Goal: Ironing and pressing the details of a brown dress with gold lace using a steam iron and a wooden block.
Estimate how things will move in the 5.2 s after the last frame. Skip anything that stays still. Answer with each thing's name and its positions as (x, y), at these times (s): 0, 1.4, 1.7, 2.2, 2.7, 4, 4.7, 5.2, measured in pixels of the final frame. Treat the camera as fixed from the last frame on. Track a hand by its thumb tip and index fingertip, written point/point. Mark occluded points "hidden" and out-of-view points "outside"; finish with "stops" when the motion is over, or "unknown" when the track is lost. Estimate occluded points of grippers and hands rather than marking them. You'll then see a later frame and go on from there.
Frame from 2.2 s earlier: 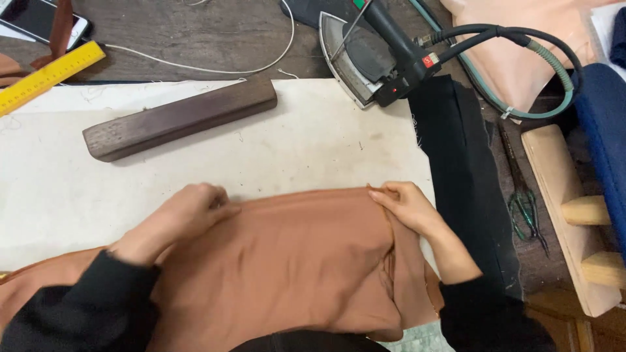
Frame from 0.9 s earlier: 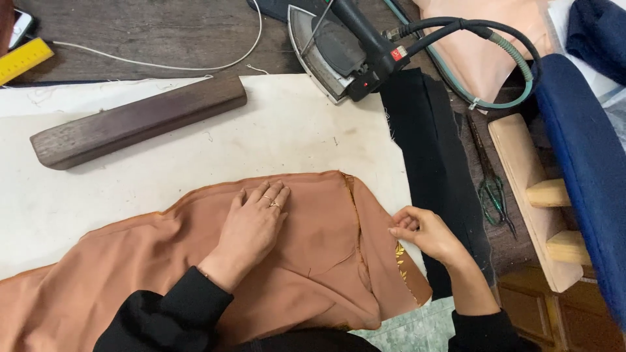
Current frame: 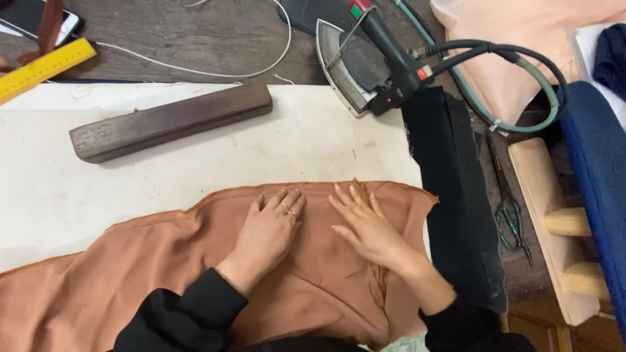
brown dress with gold lace: (264, 279) (228, 280) (228, 280) (228, 280) (228, 280) (228, 280) (222, 275) (248, 252)
steam iron with black handle: (370, 63) (358, 176) (348, 171) (295, 175) (265, 178) (364, 118) (376, 95) (376, 95)
left hand: (296, 226)/(301, 202) (211, 213)/(195, 212) (201, 205)/(190, 210) (177, 215)/(154, 216) (149, 226)/(132, 232) (118, 226)/(104, 238) (113, 262)/(129, 254) (142, 254)/(141, 244)
right hand: (336, 225)/(330, 195) (348, 190)/(364, 180) (339, 187)/(358, 174) (279, 195)/(306, 175) (251, 203)/(277, 179) (339, 111)/(365, 111) (254, 209)/(225, 189) (374, 191)/(363, 184)

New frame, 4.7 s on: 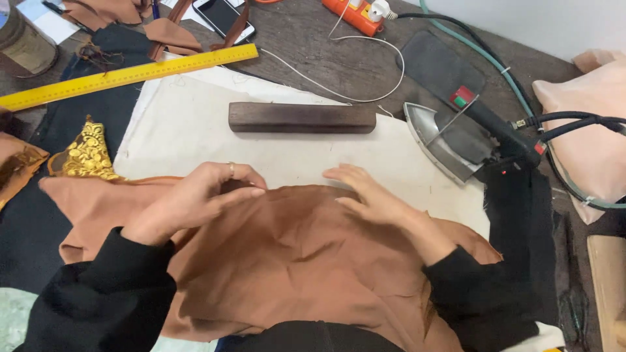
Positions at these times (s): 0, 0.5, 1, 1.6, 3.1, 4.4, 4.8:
brown dress with gold lace: (279, 254) (297, 248) (313, 252) (264, 276) (298, 266) (298, 261) (288, 263)
left hand: (260, 193)/(268, 192) (251, 204)/(250, 197) (227, 172)/(230, 171) (111, 211)/(124, 183) (247, 168)/(231, 168) (317, 238)/(318, 200) (322, 237)/(323, 202)
right hand: (341, 200)/(325, 176) (448, 220)/(438, 211) (532, 237)/(528, 238) (500, 277)/(493, 283) (437, 237)/(438, 229) (366, 235)/(364, 205) (472, 119)/(492, 110)

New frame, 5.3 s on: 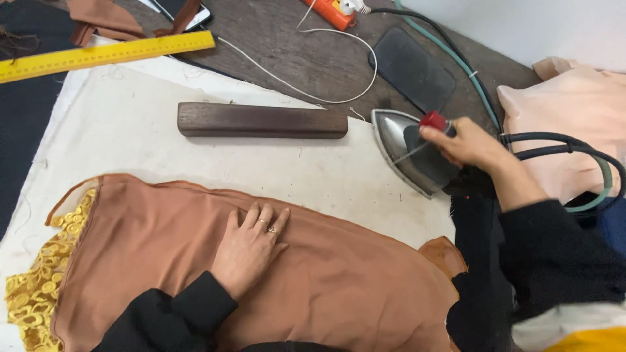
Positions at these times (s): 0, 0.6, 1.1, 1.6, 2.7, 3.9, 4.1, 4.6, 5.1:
brown dress with gold lace: (254, 274) (254, 274) (254, 274) (241, 275) (254, 275) (266, 268) stops
steam iron with black handle: (425, 152) (369, 224) (328, 215) (273, 204) (410, 161) (428, 138) stops
green-handled scissors: hidden hidden hidden hidden hidden (521, 269) (520, 270) (471, 246) (305, 217)
left hand: (285, 244)/(284, 206) (282, 246)/(284, 211) (224, 231)/(210, 195) (168, 251)/(164, 205) (170, 196)/(167, 185) (172, 178)/(167, 167) (164, 181)/(159, 167) (159, 195)/(153, 179) (181, 213)/(186, 197)
right hand: (420, 128)/(447, 152) (356, 230)/(378, 225) (313, 224)/(341, 222) (248, 208)/(281, 202) (399, 126)/(428, 156) (511, 299)/(530, 286) (521, 297)/(540, 283) (454, 260)/(447, 263) (313, 222)/(305, 217)

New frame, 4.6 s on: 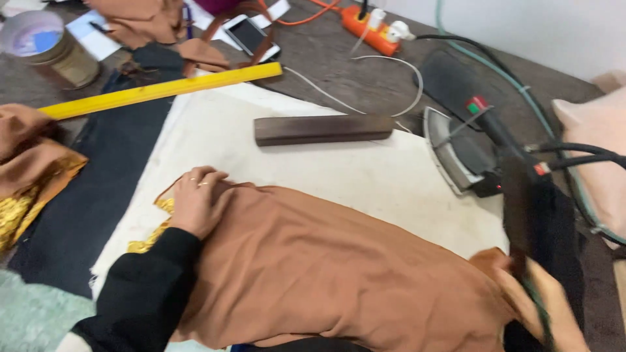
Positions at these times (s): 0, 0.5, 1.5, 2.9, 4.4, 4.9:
green-handled scissors: (520, 254) (344, 208) (339, 209) (377, 223) (597, 291) (593, 292)
left hand: (230, 189)/(226, 177) (245, 206)/(250, 193) (245, 206)/(250, 197) (242, 206)/(263, 187) (204, 177)/(206, 168) (243, 188)/(241, 180)
right hand: (503, 270)/(496, 275) (357, 217)/(349, 216) (349, 219)/(342, 219) (374, 246)/(395, 232) (586, 306)/(606, 304) (406, 232)/(406, 223)

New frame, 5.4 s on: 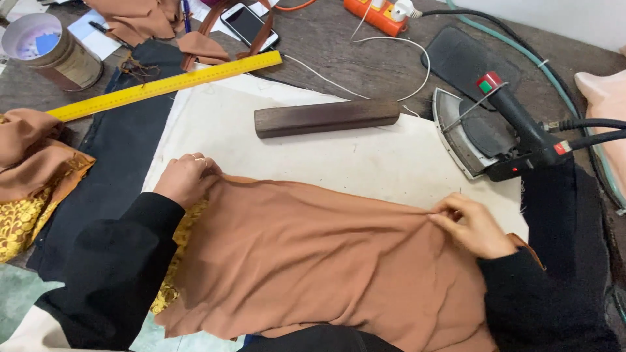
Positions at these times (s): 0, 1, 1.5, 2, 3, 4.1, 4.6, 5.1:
brown dress with gold lace: (323, 264) (333, 268) (338, 268) (333, 259) (313, 256) (313, 256) (283, 250) (271, 251)
steam iron with black handle: (489, 132) (489, 132) (489, 132) (489, 132) (487, 130) (352, 187) (325, 176) (294, 165)
left hand: (218, 179)/(214, 175) (182, 154)/(188, 165) (254, 159)/(245, 166) (317, 198)/(319, 186) (311, 213)/(310, 185) (227, 176)/(212, 176) (215, 154)/(213, 151) (197, 145)/(193, 145)
right hand: (432, 219)/(431, 214) (539, 294)/(533, 292) (469, 254)/(470, 258) (390, 234)/(384, 210) (496, 91)/(490, 113) (341, 184)/(366, 183) (304, 168)/(335, 173) (267, 152)/(307, 158)

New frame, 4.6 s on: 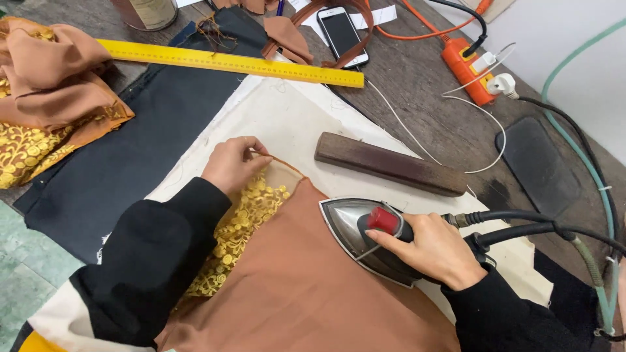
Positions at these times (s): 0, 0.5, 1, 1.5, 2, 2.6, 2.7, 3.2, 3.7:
brown dress with gold lace: (298, 288) (288, 287) (303, 281) (303, 248) (306, 274) (350, 315) (350, 315) (350, 315) (362, 322)
steam iron with black handle: (381, 240) (354, 215) (450, 259) (563, 227) (560, 178) (579, 186) stops
dark wooden block: (390, 164) (390, 164) (390, 164) (390, 164) (390, 164) (387, 163) (384, 179) (397, 261) (418, 191)
left hand: (268, 162)/(266, 157) (254, 146)/(248, 143) (237, 138)/(227, 138) (234, 143)/(222, 146) (243, 137)/(225, 145) (388, 186)/(395, 156) (384, 203)/(398, 173) (388, 283)/(420, 261) (412, 213)/(442, 188)
right hand: (373, 230)/(402, 248) (342, 200)/(376, 218) (445, 244)/(464, 269) (582, 193)/(591, 230) (601, 145)/(597, 161) outside/(536, 348) outside outside outside

